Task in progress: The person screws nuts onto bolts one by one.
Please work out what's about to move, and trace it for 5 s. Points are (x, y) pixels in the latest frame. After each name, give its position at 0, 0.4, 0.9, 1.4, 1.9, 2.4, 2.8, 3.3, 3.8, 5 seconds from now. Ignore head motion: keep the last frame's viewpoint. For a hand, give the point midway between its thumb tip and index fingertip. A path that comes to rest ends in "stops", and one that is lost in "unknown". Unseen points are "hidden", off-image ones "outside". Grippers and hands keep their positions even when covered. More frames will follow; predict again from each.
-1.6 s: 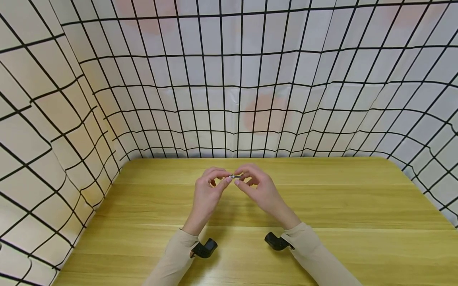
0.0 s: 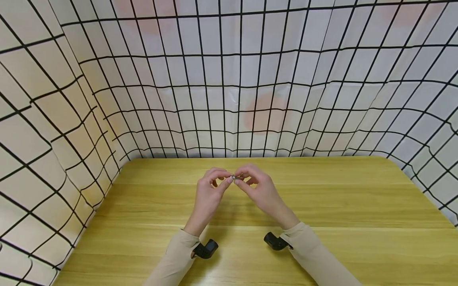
small silver bolt: (235, 176) (235, 176) (233, 175) (234, 176) (235, 176) (234, 177) (234, 176) (233, 179) (234, 181) (238, 191)
small silver nut: (233, 176) (233, 176) (233, 175) (233, 176) (233, 176) (233, 177) (231, 176) (230, 178) (232, 181) (235, 191)
left hand: (241, 176) (241, 176) (242, 176) (241, 176) (241, 176) (242, 177) (239, 176) (239, 178) (240, 180) (243, 190)
right hand: (243, 178) (242, 177) (242, 177) (243, 177) (242, 177) (243, 177) (246, 177) (245, 179) (246, 180) (249, 190)

